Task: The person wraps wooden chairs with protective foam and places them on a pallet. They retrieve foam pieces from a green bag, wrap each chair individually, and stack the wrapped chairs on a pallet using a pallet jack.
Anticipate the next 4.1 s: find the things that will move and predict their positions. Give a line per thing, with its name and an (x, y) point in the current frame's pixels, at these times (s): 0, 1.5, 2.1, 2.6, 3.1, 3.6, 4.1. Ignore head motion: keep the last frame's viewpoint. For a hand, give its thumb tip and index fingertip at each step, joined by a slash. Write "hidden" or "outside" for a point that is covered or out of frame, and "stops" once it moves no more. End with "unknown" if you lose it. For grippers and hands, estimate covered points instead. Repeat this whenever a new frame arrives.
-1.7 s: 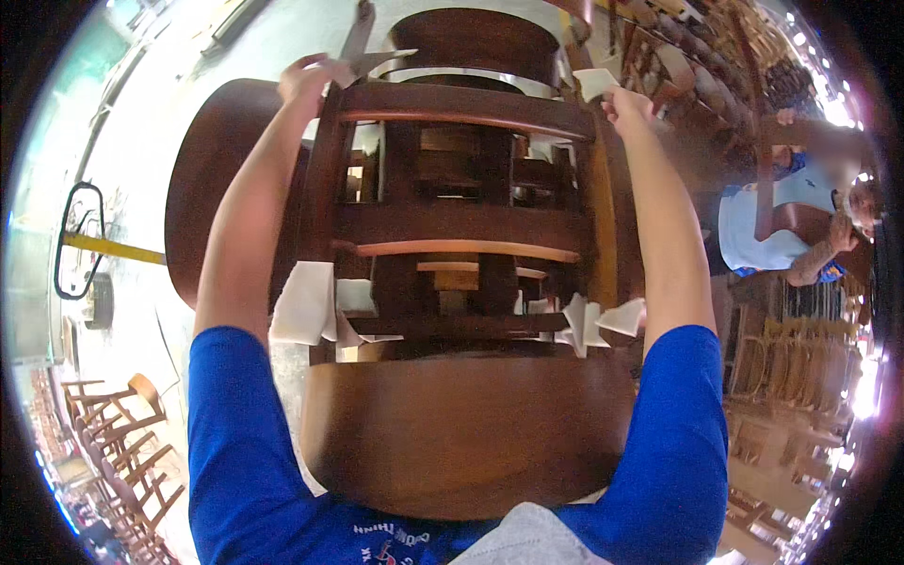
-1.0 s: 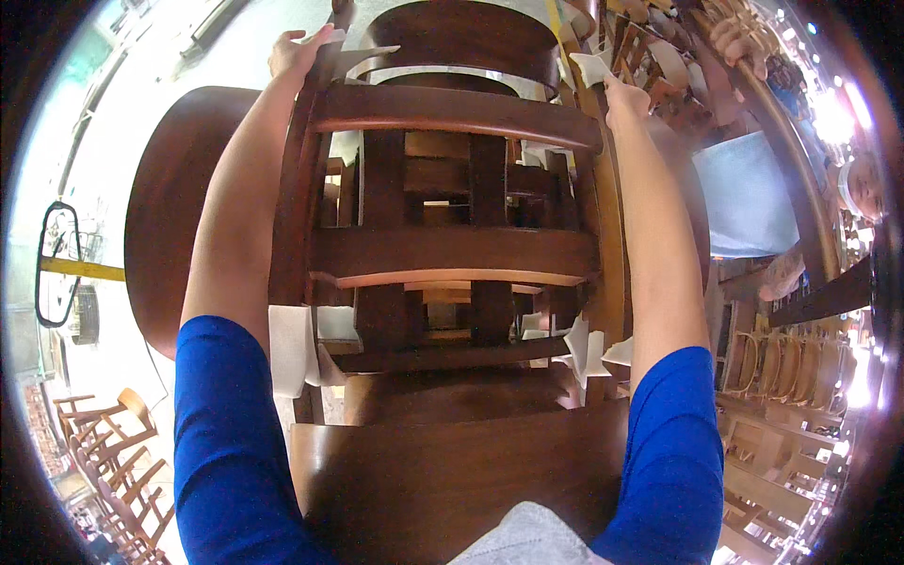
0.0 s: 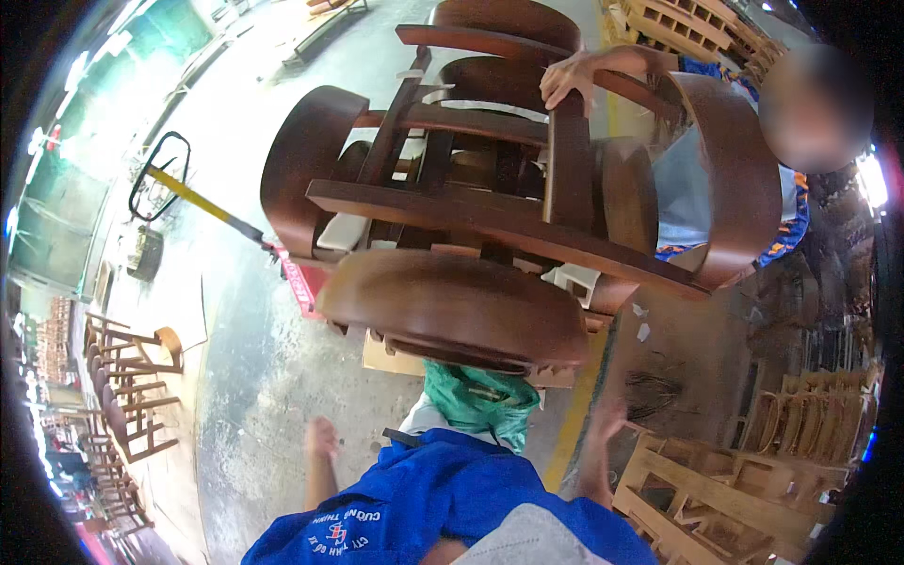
green woven bag: (480, 398) (411, 431) (446, 411) (456, 408) (460, 399) stops
white foam square: hidden hidden hidden hidden (397, 397) (310, 372) (293, 222)
left hand: (310, 412)/(319, 413) (362, 382)/(370, 381) (344, 416)/(363, 404) (355, 420)/(355, 396) (359, 404)/(359, 357) (308, 369)/(322, 356) (290, 219)/(289, 204)
right hand: (603, 399)/(602, 401) (417, 507)/(423, 493) (498, 461)/(521, 434) (434, 415)/(432, 398) (407, 403)/(415, 383) (435, 383)/(432, 376) (414, 393)/(424, 389)

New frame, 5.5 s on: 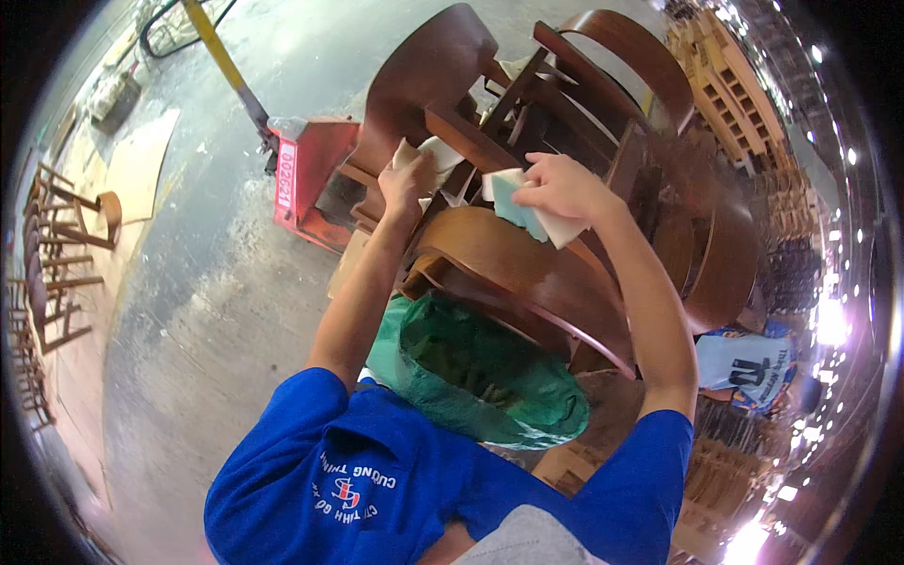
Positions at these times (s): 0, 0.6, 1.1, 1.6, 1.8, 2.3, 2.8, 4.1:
white foam square: (439, 157) (499, 148) stops
torn cream foam piece: (405, 154) (433, 154) (405, 148) (479, 129) stops
light blue foam piece: (514, 205) (511, 208) (524, 197) (677, 253) (663, 263) (644, 274) (641, 294) hidden
white foam strip: (501, 182) (496, 192) (513, 174) (682, 214) (670, 230) (521, 111) (525, 59) (523, 28)
white foam sheet: (562, 227) (557, 236) (568, 235) (688, 307) (683, 316) (664, 316) (660, 328) (611, 111)
left hand: (427, 151)/(419, 151) (449, 161)/(438, 157) (432, 147)/(425, 150) (490, 130)/(468, 95) (621, 171)/(608, 149) (512, 91)/(496, 88) (517, 47)/(512, 48) (517, 16)/(529, 28)
right hand: (525, 199)/(532, 190) (522, 207)/(525, 202) (540, 200)/(541, 188) (697, 259)/(682, 247) (689, 271)/(671, 251) (658, 278)/(662, 268) (658, 288)/(660, 277) (598, 83)/(602, 70)

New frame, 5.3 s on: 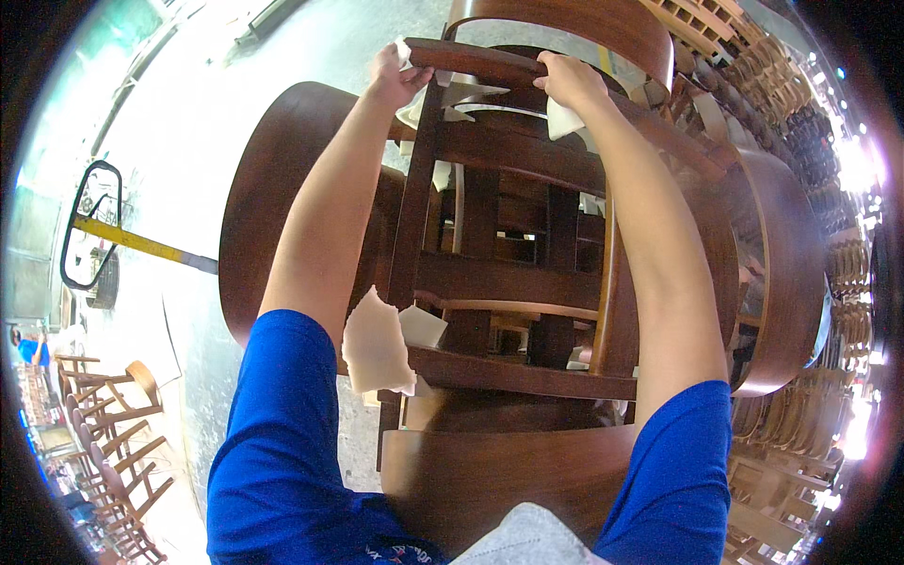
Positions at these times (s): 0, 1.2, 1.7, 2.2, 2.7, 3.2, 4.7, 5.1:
green woven bag: (559, 539) (559, 539) (559, 539) (559, 539) (559, 539) (524, 499) outside (480, 564)
white foam strip: (404, 54) (473, 93) (429, 39) (439, 38) (439, 38) (439, 38) hidden hidden
white foam sheet: (564, 119) (569, 117) (672, 102) (673, 124) (691, 127) (764, 247) hidden hidden
left hand: (392, 44)/(406, 47) (475, 99)/(462, 95) (444, 36)/(412, 32) (418, 34)/(398, 27) (209, 504)/(248, 500) (481, 501)/(465, 465) outside outside
right hand: (538, 80)/(543, 61) (542, 81)/(546, 61) (694, 89)/(683, 85) (683, 132)/(684, 144) (746, 112)/(724, 106) outside/(536, 534) outside (461, 544)/(456, 527)

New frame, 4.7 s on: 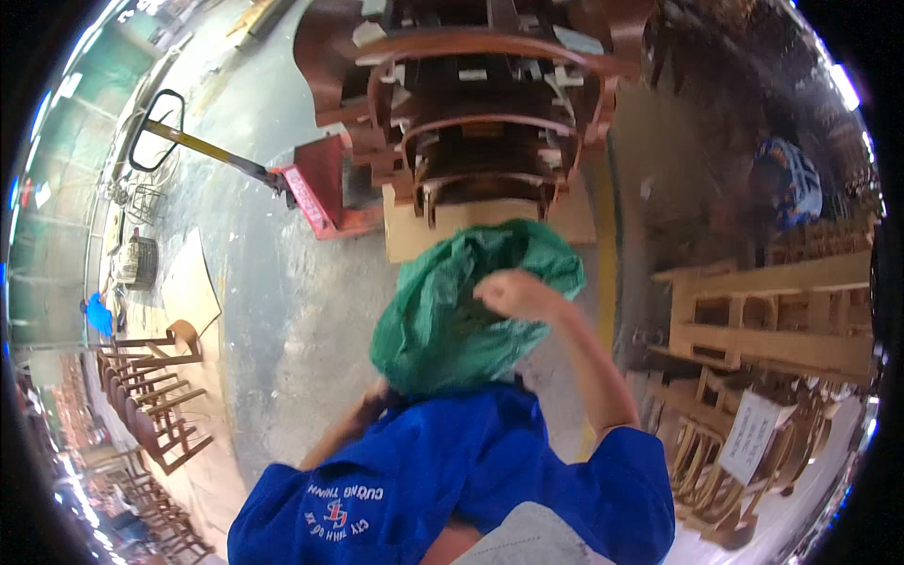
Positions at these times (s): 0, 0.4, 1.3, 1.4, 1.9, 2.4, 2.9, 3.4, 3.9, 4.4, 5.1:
green woven bag: (473, 308) (497, 321) (354, 361) (297, 370) (200, 338) (132, 218) (162, 175) (158, 214) (139, 191) (169, 144) (164, 126)
red pallet jack with yellow and black handle: (233, 161) (233, 161) (233, 161) (233, 161) (233, 161) (233, 161) (233, 161) (222, 149) (253, 139) (265, 132) (267, 146)
left hand: (390, 338)/(416, 329) (422, 375)/(444, 360) (305, 418)/(314, 395) (266, 421)/(271, 402) (187, 383)/(195, 367) (126, 270)/(130, 261) (137, 131)/(141, 114) (175, 74)/(180, 82) (212, 46)/(212, 56) (211, 54)/(213, 64) (230, 58)/(229, 71)
right hand: (483, 297)/(478, 296) (480, 331)/(471, 306) (415, 391)/(418, 379) (356, 401)/(368, 387) (242, 353)/(257, 345) (142, 251)/(156, 247) (143, 208)/(143, 207) (162, 237)/(163, 243) (149, 202)/(149, 208) (170, 155)/(171, 155) (179, 111)/(176, 124)

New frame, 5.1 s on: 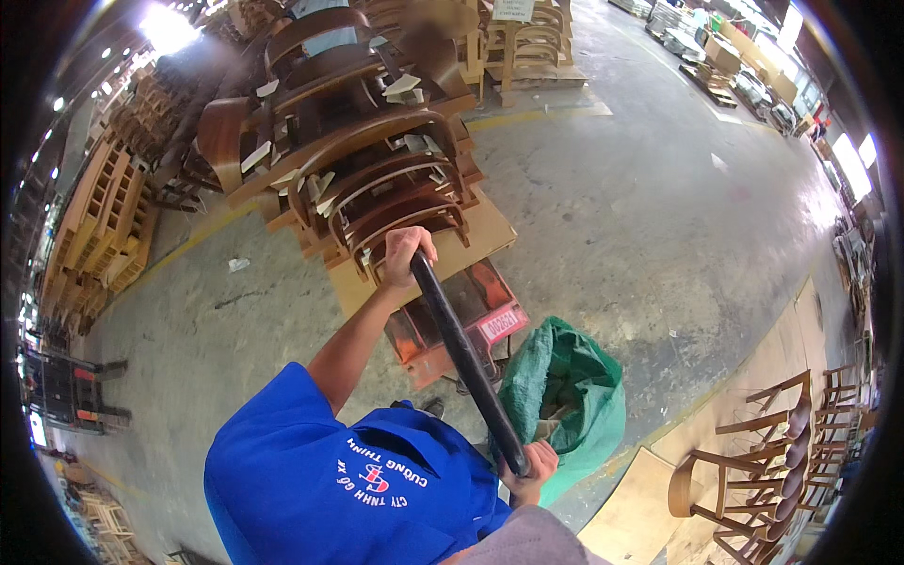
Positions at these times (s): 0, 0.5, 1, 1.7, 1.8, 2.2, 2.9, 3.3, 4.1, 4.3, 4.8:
green woven bag: (562, 403) (541, 384) (542, 387) (538, 384) (535, 386) (532, 388) (531, 386) (527, 386) stops
red pallet jack with yellow and black handle: (466, 364) (463, 347) (459, 355) (456, 359) (457, 361) (456, 359) (456, 362) (451, 364) (451, 359) stops
left hand: (414, 229)/(427, 259) (431, 214)/(441, 243) (431, 224)/(441, 251) (434, 215)/(442, 243) (434, 215)/(443, 245) (436, 214)/(444, 242) (435, 214)/(445, 242) (435, 217)/(446, 245) (438, 218)/(444, 246) stops
right hand: (495, 456)/(519, 456) (508, 436)/(529, 440) (509, 441)/(528, 445) (514, 432)/(532, 434) (516, 432)/(532, 435) (518, 430)/(529, 440) (520, 430)/(531, 440) (524, 430)/(533, 442) stops

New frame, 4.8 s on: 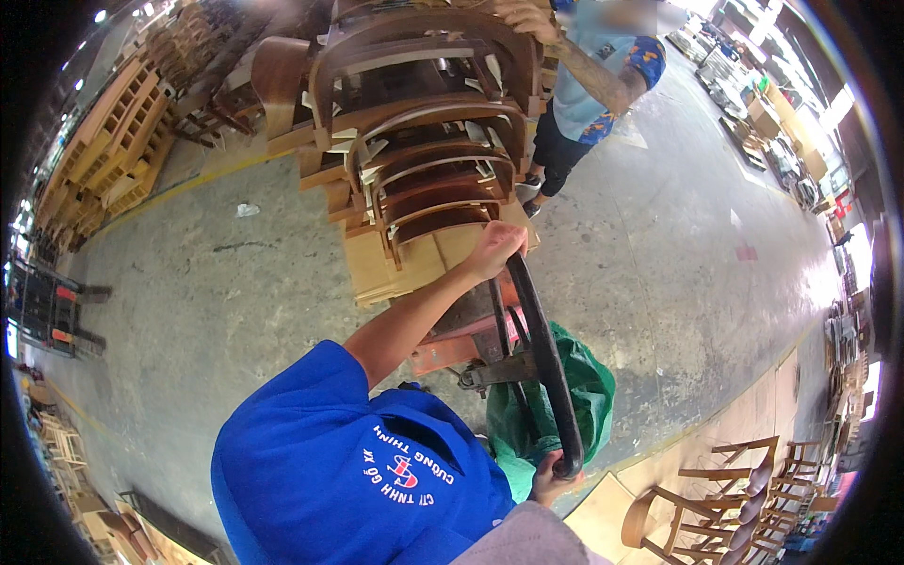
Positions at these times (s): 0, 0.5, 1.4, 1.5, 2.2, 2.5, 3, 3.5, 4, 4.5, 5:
green woven bag: (554, 403) (536, 422) (540, 415) (539, 414) (491, 426) (422, 394) (331, 343) (311, 288) (310, 262) (320, 279) (323, 276)
red pallet jack with yellow and black handle: (508, 370) (456, 351) (473, 325) (484, 326) (416, 359) (296, 263) stops
left hand: (528, 235)/(522, 261) (307, 117)/(336, 131) (322, 111)/(347, 123) (313, 118)/(338, 128) (321, 115)/(340, 131) (274, 259)/(285, 272) (190, 282)/(195, 288) (284, 207)/(297, 217) (271, 107)/(311, 120) (282, 121)/(304, 119) (288, 121)/(308, 117)
right hand: (550, 450)/(554, 456) (559, 455)/(561, 458) (560, 455)/(560, 457) (554, 457)/(558, 460) (498, 448)/(494, 453) (390, 361)/(391, 373) (337, 342)/(341, 353) (345, 301)/(354, 303) (328, 281)/(337, 284) (332, 296)/(343, 301) (331, 293)/(343, 299)

